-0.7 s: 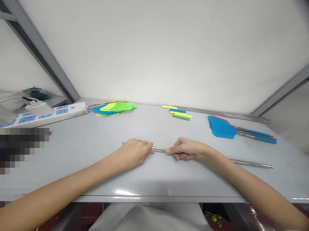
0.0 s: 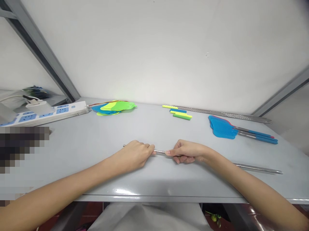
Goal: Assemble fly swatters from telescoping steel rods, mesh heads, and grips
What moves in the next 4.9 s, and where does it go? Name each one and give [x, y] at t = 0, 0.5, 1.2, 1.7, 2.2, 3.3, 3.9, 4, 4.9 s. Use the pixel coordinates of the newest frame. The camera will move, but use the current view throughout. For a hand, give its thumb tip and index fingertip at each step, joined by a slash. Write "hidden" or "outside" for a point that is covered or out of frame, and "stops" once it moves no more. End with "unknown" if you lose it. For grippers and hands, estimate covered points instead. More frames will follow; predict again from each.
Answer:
left hand: [153, 154]/[148, 156] [155, 156]/[149, 158] [158, 158]/[152, 160] [157, 159]/[153, 161] [157, 159]/[159, 160] [144, 136]/[138, 141] [144, 138]/[138, 142] [143, 138]/[139, 143] [147, 144]/[141, 149]

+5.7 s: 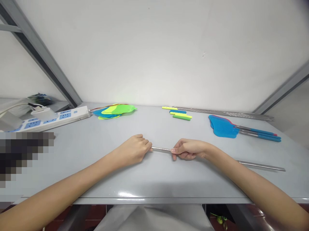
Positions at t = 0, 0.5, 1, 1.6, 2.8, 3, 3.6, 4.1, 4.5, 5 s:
left hand: [151, 149]/[145, 153] [154, 152]/[147, 155] [151, 145]/[152, 140] [143, 140]/[140, 141] [142, 138]/[140, 144] [141, 138]/[141, 144] [146, 141]/[143, 146] [148, 145]/[144, 150] [151, 147]/[145, 152] [150, 142]/[144, 148]

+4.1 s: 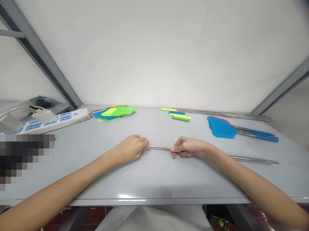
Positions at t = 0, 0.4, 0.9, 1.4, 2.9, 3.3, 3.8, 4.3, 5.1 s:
telescoping steel rod: [204, 153] [205, 154] [204, 156] [203, 156] [205, 156] [206, 159] [210, 165] stops
left hand: [148, 147]/[143, 151] [150, 149]/[144, 153] [150, 143]/[143, 149] [152, 144]/[146, 150] [150, 142]/[147, 144] [151, 142]/[148, 149] [152, 150]/[148, 156] [154, 152]/[149, 158] [156, 154]/[150, 159]
right hand: [173, 150]/[175, 158] [172, 152]/[174, 160] [171, 149]/[172, 158] [170, 148]/[172, 158] [170, 147]/[171, 158] [169, 147]/[174, 158] [169, 153]/[176, 161] stops

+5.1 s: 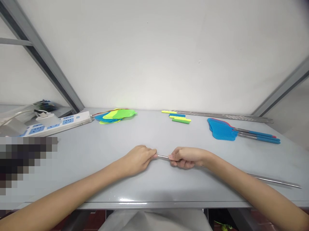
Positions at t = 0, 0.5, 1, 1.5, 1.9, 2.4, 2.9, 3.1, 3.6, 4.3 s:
left hand: [157, 156]/[151, 162] [156, 155]/[150, 161] [155, 151]/[149, 158] [152, 149]/[144, 156] [152, 149]/[144, 157] [154, 149]/[145, 158] [157, 152]/[146, 158] [158, 152]/[147, 158] [159, 153]/[149, 159] [161, 157]/[150, 164]

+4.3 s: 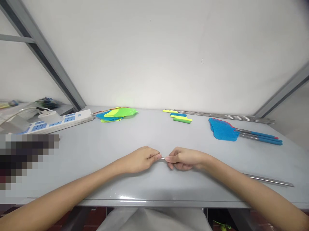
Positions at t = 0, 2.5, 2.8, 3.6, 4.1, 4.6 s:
telescoping steel rod: [210, 167] [205, 166] [207, 167] [185, 145] [184, 141] [185, 141]
left hand: [161, 156]/[150, 162] [179, 195]/[181, 204] [166, 158]/[169, 156] [148, 141]/[145, 147] [146, 138]/[142, 144] [147, 138]/[141, 144]
right hand: [165, 159]/[172, 169] [166, 159]/[171, 168] [166, 153]/[167, 166] [177, 143]/[178, 151] [181, 140]/[182, 148] [181, 136]/[181, 146]

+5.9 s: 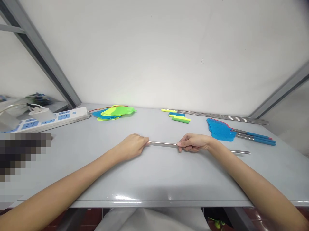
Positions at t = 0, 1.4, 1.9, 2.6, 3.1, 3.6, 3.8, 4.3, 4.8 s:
telescoping steel rod: [190, 147] [190, 147] [192, 148] [188, 150] [189, 151] [193, 157] [195, 158] stops
left hand: [149, 144]/[144, 148] [148, 144]/[142, 149] [149, 145]/[144, 149] [151, 145]/[147, 147] [155, 147]/[149, 151] [155, 155]/[150, 157] [156, 155]/[151, 157] [155, 156]/[152, 158] [156, 157]/[152, 160]
right hand: [179, 145]/[181, 152] [178, 145]/[179, 153] [178, 145]/[180, 154] [174, 143]/[172, 155] [174, 150]/[174, 156] [171, 155]/[174, 163] [171, 156]/[174, 163] [171, 157]/[172, 164] [170, 159]/[171, 165]

